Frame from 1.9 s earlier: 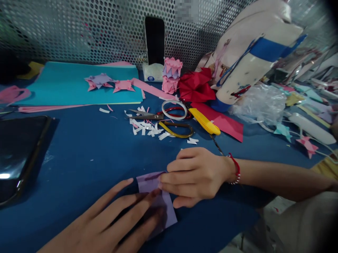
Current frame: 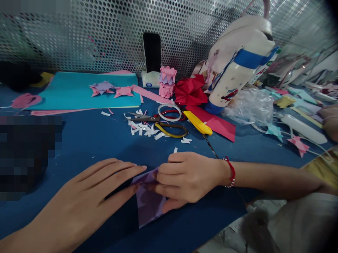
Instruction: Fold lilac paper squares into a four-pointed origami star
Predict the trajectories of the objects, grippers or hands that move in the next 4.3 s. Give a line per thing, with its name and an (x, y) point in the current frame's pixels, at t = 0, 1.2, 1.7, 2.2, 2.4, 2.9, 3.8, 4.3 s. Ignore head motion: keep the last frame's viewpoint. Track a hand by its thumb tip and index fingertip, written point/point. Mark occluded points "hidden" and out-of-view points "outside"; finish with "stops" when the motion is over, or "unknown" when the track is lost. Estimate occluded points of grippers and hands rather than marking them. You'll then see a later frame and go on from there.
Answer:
right hand: (153, 216)/(155, 186) (148, 213)/(153, 188) (156, 185)/(142, 176) (152, 187)/(144, 176) (152, 180)/(147, 177) (157, 181)/(151, 176) (147, 178)/(150, 180) (154, 175)/(158, 178)

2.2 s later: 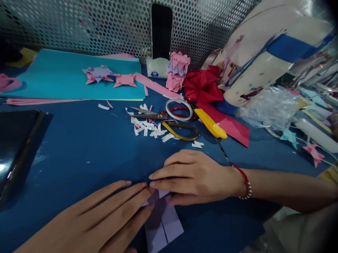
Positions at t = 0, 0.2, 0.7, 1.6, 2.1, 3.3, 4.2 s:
left hand: (143, 250)/(153, 212) (147, 248)/(162, 212) (146, 235)/(157, 208) (152, 235)/(155, 207) (150, 235)/(157, 206) (151, 236)/(155, 202) (149, 239)/(163, 203)
right hand: (162, 203)/(150, 186) (163, 196)/(155, 188) (167, 196)/(159, 187) (155, 191)/(156, 190) (164, 189)/(166, 189) (167, 207)/(167, 185) (168, 202)/(164, 189)

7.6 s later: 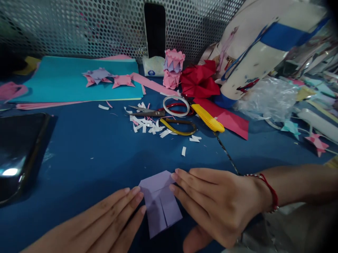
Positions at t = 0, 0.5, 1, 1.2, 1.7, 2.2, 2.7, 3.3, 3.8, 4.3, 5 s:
lilac origami paper: (161, 202) (156, 197) (166, 192) (160, 189) (158, 189) (169, 182) (168, 183) (169, 187) (167, 188) (168, 190) (169, 191)
right hand: outside/(173, 190) (177, 215)/(180, 208) (173, 165)/(169, 176) (180, 156)/(169, 173) (165, 184)/(161, 177) (169, 165)/(168, 169) (167, 181)/(162, 178) (169, 180)/(167, 185) (171, 188)/(170, 189) (171, 202)/(173, 188) (176, 221)/(183, 198)

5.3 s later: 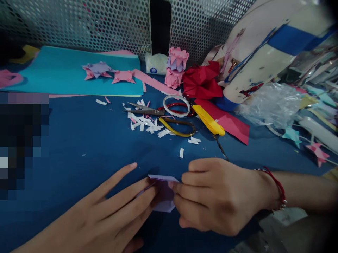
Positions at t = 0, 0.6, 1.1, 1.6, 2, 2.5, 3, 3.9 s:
lilac origami paper: (164, 193) (163, 186) (154, 191) (154, 185) stops
left hand: (153, 232)/(158, 202) (152, 230)/(158, 197) (153, 173)/(156, 175) (146, 161)/(155, 167) (145, 163)/(148, 174) (141, 176)/(144, 182) (152, 178)/(153, 176) (132, 186)/(146, 189)
right hand: (169, 219)/(176, 199) (164, 221)/(176, 191) (156, 238)/(179, 202) (155, 240)/(178, 203) (157, 237)/(173, 201) (155, 241)/(174, 203) (154, 237)/(178, 206) (156, 238)/(177, 206)

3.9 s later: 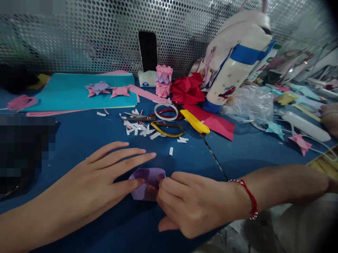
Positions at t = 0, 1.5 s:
left hand: (127, 180)/(140, 185) (129, 195)/(142, 183)
right hand: (151, 229)/(170, 200) (152, 229)/(163, 197)

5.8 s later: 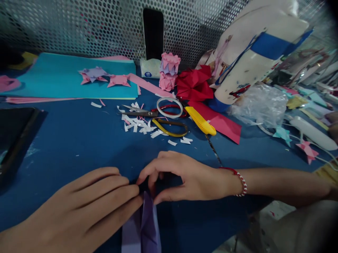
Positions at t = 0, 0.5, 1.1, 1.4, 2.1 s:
lilac origami paper: (143, 226) (137, 235) (156, 196) (156, 189) (155, 193)
right hand: (138, 217)/(132, 188) (135, 223)/(146, 199) (157, 174)/(169, 176) (156, 170)/(165, 174) (155, 170)/(160, 171)

